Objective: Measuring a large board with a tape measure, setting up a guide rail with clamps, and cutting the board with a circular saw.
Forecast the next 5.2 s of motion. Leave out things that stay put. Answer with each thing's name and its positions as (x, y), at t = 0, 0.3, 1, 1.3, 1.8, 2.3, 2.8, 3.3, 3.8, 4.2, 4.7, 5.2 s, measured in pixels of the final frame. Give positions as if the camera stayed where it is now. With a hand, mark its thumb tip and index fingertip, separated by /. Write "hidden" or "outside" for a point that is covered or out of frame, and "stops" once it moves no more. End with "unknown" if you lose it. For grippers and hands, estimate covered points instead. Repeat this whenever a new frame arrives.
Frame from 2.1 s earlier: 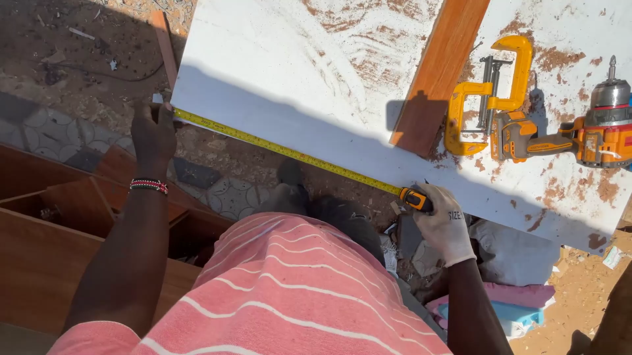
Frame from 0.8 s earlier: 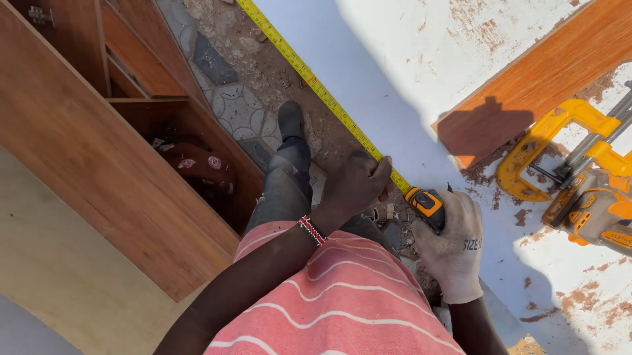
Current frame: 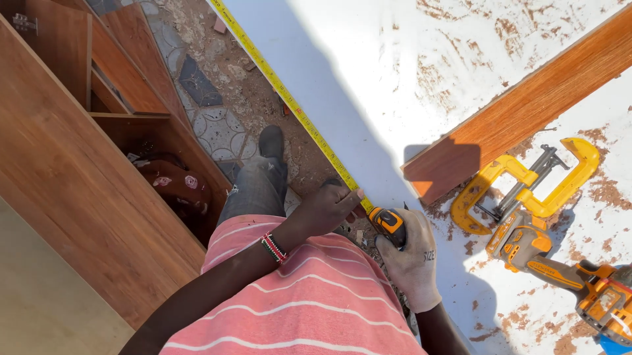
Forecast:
orange and black tape measure: (389, 226) (299, 128) outside outside outside outside outside outside outside outside outside outside
small dark pencil: (406, 206) (316, 101) hidden hidden hidden hidden outside hidden hidden hidden hidden hidden
left hand: (363, 191)/(363, 217) (283, 107)/(310, 110) outside outside outside outside outside outside outside outside outside outside
right hand: (386, 240)/(388, 217) (293, 140)/(296, 108) outside outside outside outside outside outside outside outside outside outside

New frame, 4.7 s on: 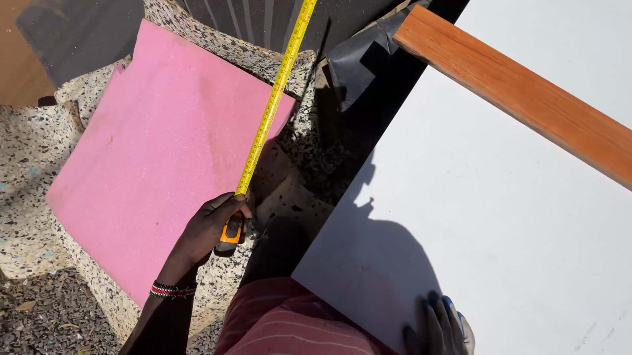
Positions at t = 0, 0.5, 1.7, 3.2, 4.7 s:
orange and black tape measure: (230, 235) (214, 205) (355, 11) (398, 8) (413, 38)
left hand: (244, 198)/(249, 217) (242, 166)/(249, 186) (380, 58)/(359, 62) (413, 35)/(411, 31) (413, 74)/(420, 59)
right hand: (411, 324)/(424, 301) (386, 309)/(410, 285) (398, 275)/(426, 278) (383, 220)/(391, 222) (289, 277)/(297, 282)

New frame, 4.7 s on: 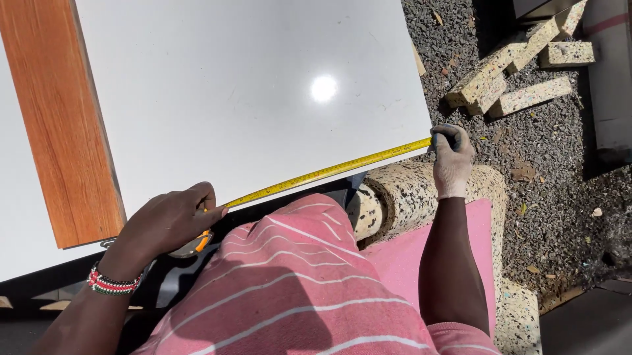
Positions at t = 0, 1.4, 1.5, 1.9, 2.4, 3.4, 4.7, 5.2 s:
small dark pencil: hidden (314, 186) (295, 194) (262, 204) (256, 197) stops
left hand: (224, 210)/(201, 218) (202, 215)/(180, 225) (201, 216)/(189, 221) (202, 214)/(191, 208) (200, 214)/(192, 208) stops
right hand: (439, 136)/(437, 128) (326, 177)/(316, 171) (298, 187)/(291, 183) (265, 204)/(269, 198) (256, 197)/(261, 196) (257, 195)/(262, 199) (255, 194)/(261, 200) (252, 197)/(256, 201)

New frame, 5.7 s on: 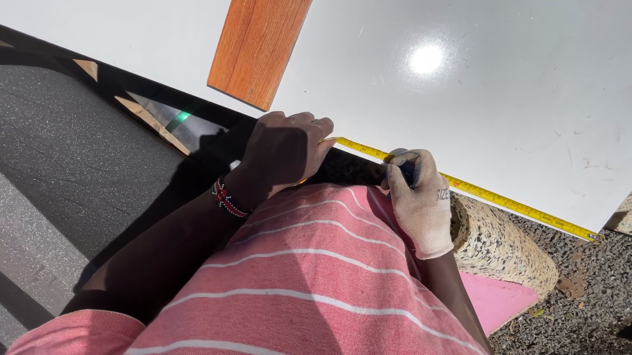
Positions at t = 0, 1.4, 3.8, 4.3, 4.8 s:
orange and black tape measure: (306, 167) (246, 62) outside stops
long reddish wooden plank: (259, 51) (259, 51) outside outside outside
left hand: (331, 142)/(326, 134) (264, 31)/(251, 21) unknown
right hand: (394, 163)/(392, 172) (464, 195)/(458, 191) outside/(393, 1) outside outside

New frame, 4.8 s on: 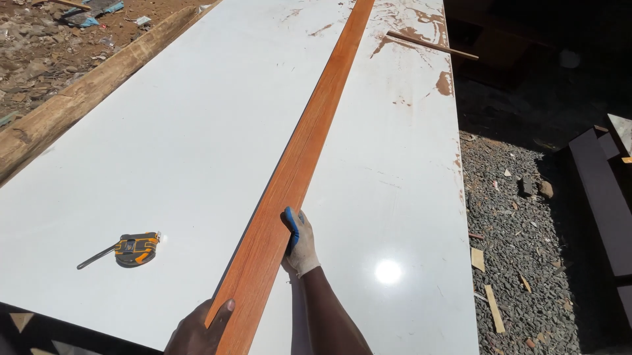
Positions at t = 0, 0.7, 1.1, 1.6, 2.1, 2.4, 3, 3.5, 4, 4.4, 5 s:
long reddish wooden plank: (298, 166) (268, 285) (273, 288) (275, 287) (275, 288) (284, 266) (286, 202) (290, 169) (293, 167) (295, 169) (306, 161)
small dark pencil: hidden hidden hidden hidden hidden hidden hidden hidden hidden (278, 255) (292, 246)
left hand: (230, 296)/(230, 306) (255, 344)/(241, 300) outside/(243, 308) outside/(246, 298) outside/(248, 300) outside/(250, 300) (239, 329)/(223, 278) (242, 312)/(249, 275) (250, 317)/(253, 278) (241, 277)/(215, 275) (245, 291)/(252, 307)
right hand: (286, 210)/(299, 226) (308, 267)/(314, 243) (289, 268)/(304, 246) (290, 270)/(309, 245) (291, 269)/(309, 246) (300, 273)/(313, 247) (282, 269)/(290, 243) (275, 258)/(279, 237) (275, 256)/(276, 241) (264, 259)/(275, 237) (269, 258)/(304, 233)

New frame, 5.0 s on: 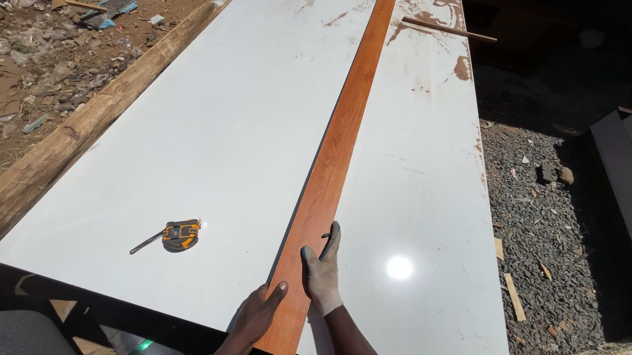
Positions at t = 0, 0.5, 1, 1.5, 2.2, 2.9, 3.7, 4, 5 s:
long reddish wooden plank: (338, 153) (330, 147) (332, 146) (334, 148) (330, 162) (306, 264) (307, 273) stops
left hand: (285, 278)/(289, 294) (298, 270)/(275, 289) (300, 287)/(273, 304) (299, 285)/(267, 298) (300, 285)/(266, 296) (282, 323)/(275, 298) outside/(302, 299) outside/(302, 299) outside/(304, 299)
right hand: (305, 246)/(335, 223) (310, 235)/(335, 212) (314, 253)/(335, 221) (313, 251)/(333, 220) (314, 252)/(331, 220) (315, 251)/(326, 224) (316, 248)/(326, 227) (317, 249)/(326, 227) (320, 252)/(327, 228)

